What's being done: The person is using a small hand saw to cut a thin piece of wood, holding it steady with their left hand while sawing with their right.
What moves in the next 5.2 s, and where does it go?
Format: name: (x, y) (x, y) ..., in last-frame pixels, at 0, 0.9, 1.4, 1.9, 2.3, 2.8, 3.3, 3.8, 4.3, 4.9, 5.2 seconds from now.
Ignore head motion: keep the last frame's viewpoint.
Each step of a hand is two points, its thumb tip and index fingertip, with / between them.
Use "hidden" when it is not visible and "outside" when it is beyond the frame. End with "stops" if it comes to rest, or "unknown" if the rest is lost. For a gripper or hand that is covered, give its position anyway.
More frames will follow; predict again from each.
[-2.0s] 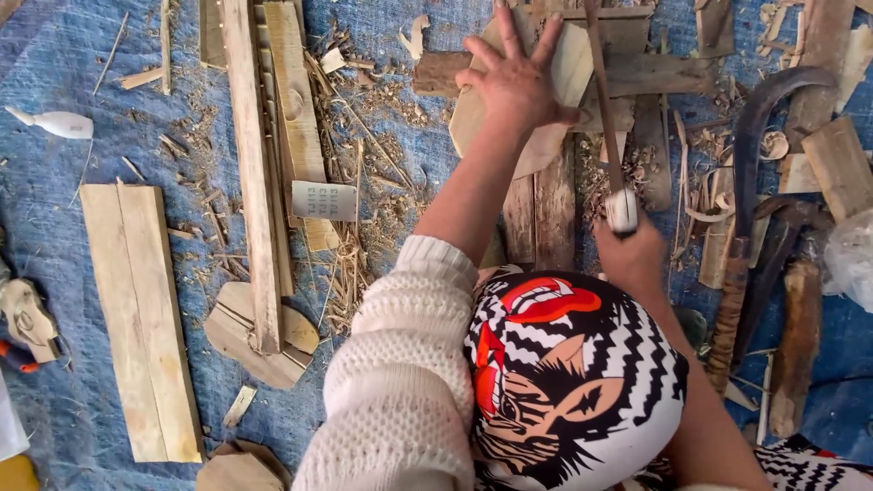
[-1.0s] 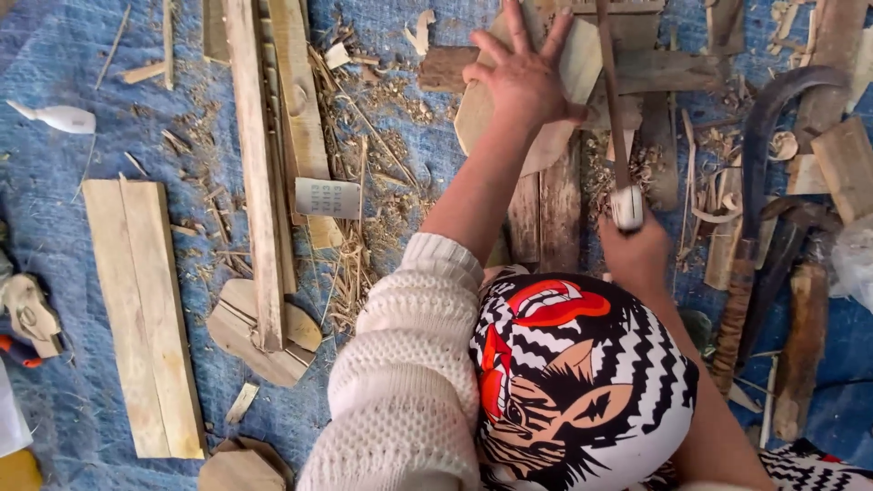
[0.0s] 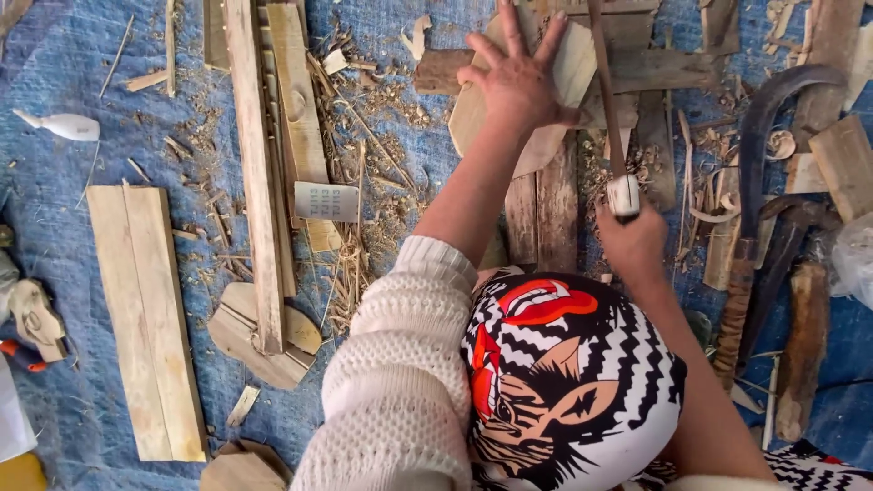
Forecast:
small hand saw with white and black handle: (614, 142) (611, 135) (612, 148) (642, 158) (861, 2) (690, 176) (688, 196) (657, 180) (657, 194) (656, 177) (663, 173)
thin octagonal piece of pale wood: (522, 90) (520, 90) (523, 88) (525, 83) (533, 88) (544, 128) (564, 96) (581, 72) (566, 73) (558, 74) (562, 68)
left hand: (582, 124)/(558, 14) (584, 120)/(556, 15) (586, 107)/(549, 8) (588, 112)/(554, 4) (535, 121)/(556, 18) (505, 103)/(464, 69) (520, 83)/(493, 93) (610, 97)/(568, 9) (620, 111)/(589, 6) (610, 117)/(583, 14) (621, 95)/(584, 7)
right hand: (599, 213)/(611, 207) (591, 199)/(604, 199) (590, 209)/(602, 204) (636, 238)/(649, 242) (859, 98)/outside (685, 237)/(697, 224) (678, 258)/(689, 233) (644, 240)/(662, 210) (646, 252)/(659, 228) (639, 235)/(659, 217) (649, 236)/(673, 216)

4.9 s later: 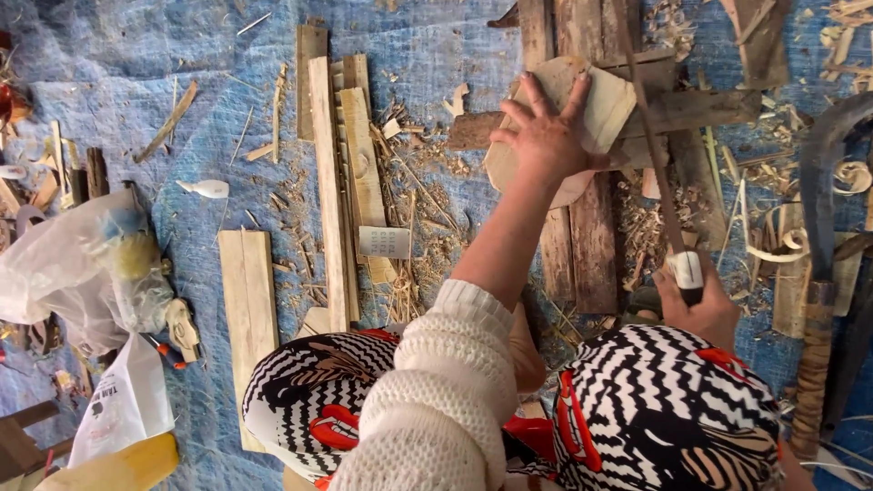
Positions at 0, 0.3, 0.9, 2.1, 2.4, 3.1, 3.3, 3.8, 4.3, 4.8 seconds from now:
small hand saw with white and black handle: (671, 218) (682, 214) (679, 227) (661, 187) (664, 232) (656, 174) (667, 208) (661, 172) (663, 215) (661, 176)
left hand: (617, 164)/(582, 76) (624, 144)/(583, 70) (594, 80)/(564, 48) (593, 79)/(567, 44) (592, 77)/(564, 45) (594, 76)/(565, 44) (590, 77)/(567, 46) (595, 79)/(569, 45) (593, 75)/(565, 43) (590, 72)/(564, 42)
right hand: (655, 277)/(679, 258) (668, 277)/(698, 257) (666, 286)/(698, 262) (646, 247)/(661, 237) (648, 271)/(669, 257) (642, 231)/(659, 216) (653, 265)/(676, 241) (646, 234)/(662, 221) (647, 270)/(671, 250) (648, 237)/(662, 225)

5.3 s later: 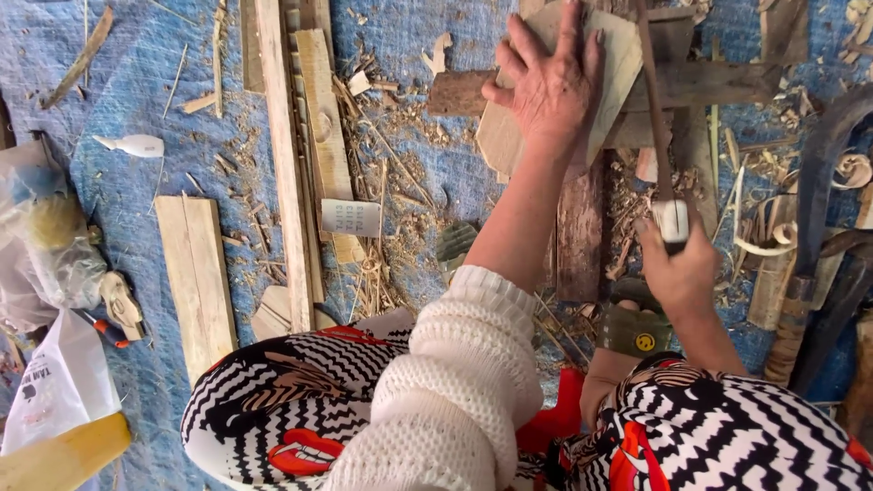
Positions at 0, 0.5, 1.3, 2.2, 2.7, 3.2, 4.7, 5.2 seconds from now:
small hand saw with white and black handle: (662, 164) (660, 140) (668, 200) (657, 211) (661, 217) (659, 206) (654, 132) (651, 172)
right hand: (639, 227)/(658, 213) (638, 209)/(657, 206) (645, 263)/(671, 239) (638, 273)/(657, 249) (641, 277)/(662, 254) (638, 269)/(657, 243) (631, 198)/(649, 198) (631, 236)/(646, 227)

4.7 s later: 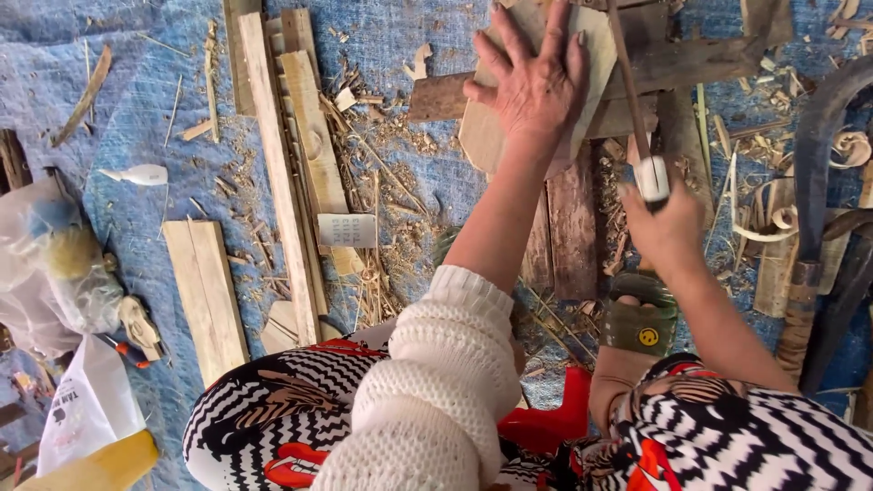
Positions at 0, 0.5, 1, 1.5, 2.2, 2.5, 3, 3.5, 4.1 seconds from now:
small hand saw with white and black handle: (638, 125) (638, 166) (645, 209) (637, 140) (638, 114) (646, 158) (648, 175) (638, 132) (648, 165)
left hand: (577, 38)/outside (575, 40)/outside (573, 34)/outside (602, 147)/(564, 29) (600, 144)/(568, 27) (593, 154)/(568, 34) (613, 136)/(565, 23) (608, 140)/(564, 24) (606, 116)/(556, 13)
right hand: (619, 193)/(638, 192) (622, 232)/(638, 222) (630, 269)/(644, 243) (630, 203)/(649, 168) (629, 184)/(652, 152) (634, 223)/(659, 202) (636, 240)/(663, 209) (628, 200)/(649, 177) (638, 226)/(663, 198)

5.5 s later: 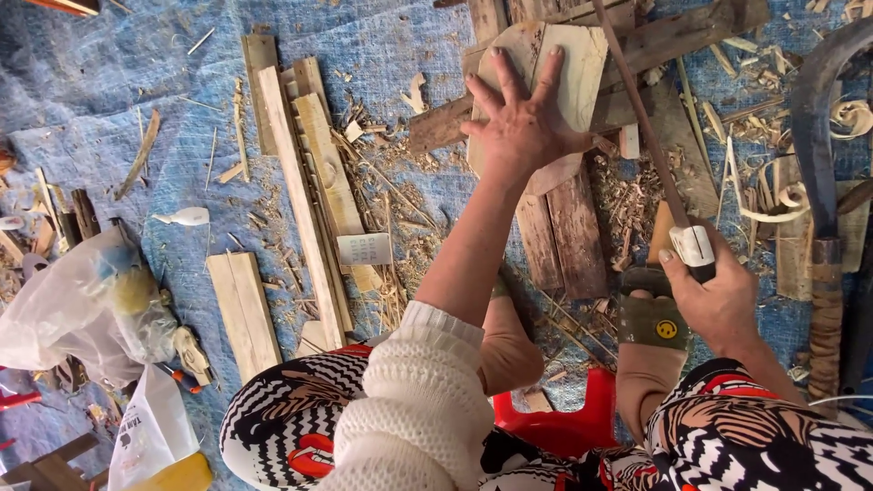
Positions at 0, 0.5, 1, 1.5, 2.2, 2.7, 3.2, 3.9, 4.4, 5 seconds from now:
small hand saw with white and black handle: (671, 198) (672, 199) (664, 180) (669, 207) (661, 156) (668, 176) (669, 183) (670, 191) (666, 197) (670, 201)
thin octagonal piece of pale wood: (537, 105) (534, 104) (537, 105) (536, 103) (545, 100) (541, 87) (541, 89) stops
left hand: (597, 144)/(554, 48) (598, 141)/(554, 48) (599, 144)/(560, 49) (600, 143)/(559, 48) (611, 133)/(565, 42) (604, 125)/(558, 28) (606, 123)/(560, 28) (604, 129)/(563, 31) (604, 135)/(565, 33) (608, 129)/(565, 30)
right hand: (666, 258)/(691, 227) (669, 257)/(688, 235) (664, 239)/(681, 207) (667, 258)/(687, 225) (660, 214)/(677, 181) (665, 237)/(688, 199) (664, 238)/(680, 206) (664, 246)/(684, 216) (664, 252)/(678, 218) (666, 251)/(689, 210)

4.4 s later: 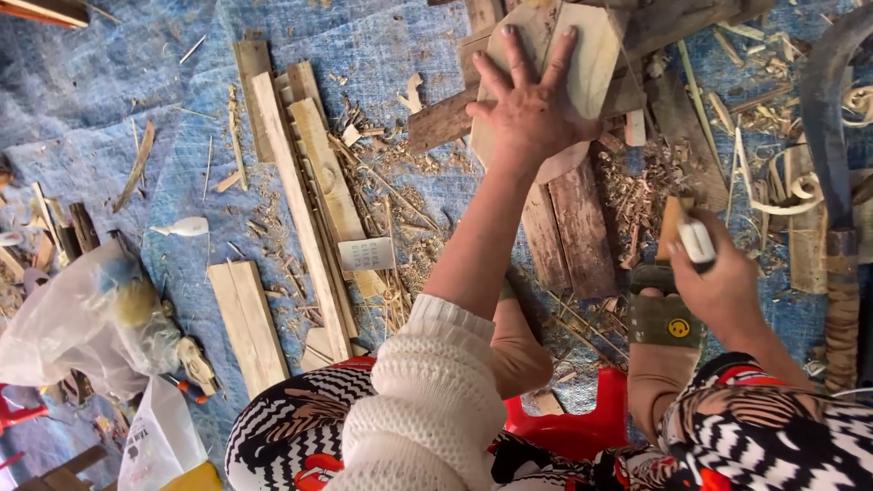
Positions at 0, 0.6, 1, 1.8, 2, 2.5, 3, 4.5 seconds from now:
small hand saw with white and black handle: (674, 194) (678, 198) (648, 88) (646, 103) (681, 202) (642, 105) (647, 96) (649, 108)
thin octagonal piece of pale wood: (547, 90) (549, 88) (550, 86) (551, 87) (550, 86) (548, 83) (546, 85) (540, 62)
left hand: (608, 132)/(567, 28) (613, 126)/(567, 24) (614, 125)/(572, 25) (620, 121)/(573, 23) (613, 126)/(571, 23) (617, 116)/(567, 20) (611, 126)/(568, 22) (617, 84)/(557, 0)
right hand: (673, 250)/(687, 215) (675, 249)/(697, 207) (644, 153)/(666, 126) (644, 171)/(667, 154) (682, 259)/(697, 224) (641, 171)/(664, 143) (655, 161)/(670, 120) (642, 175)/(665, 142)

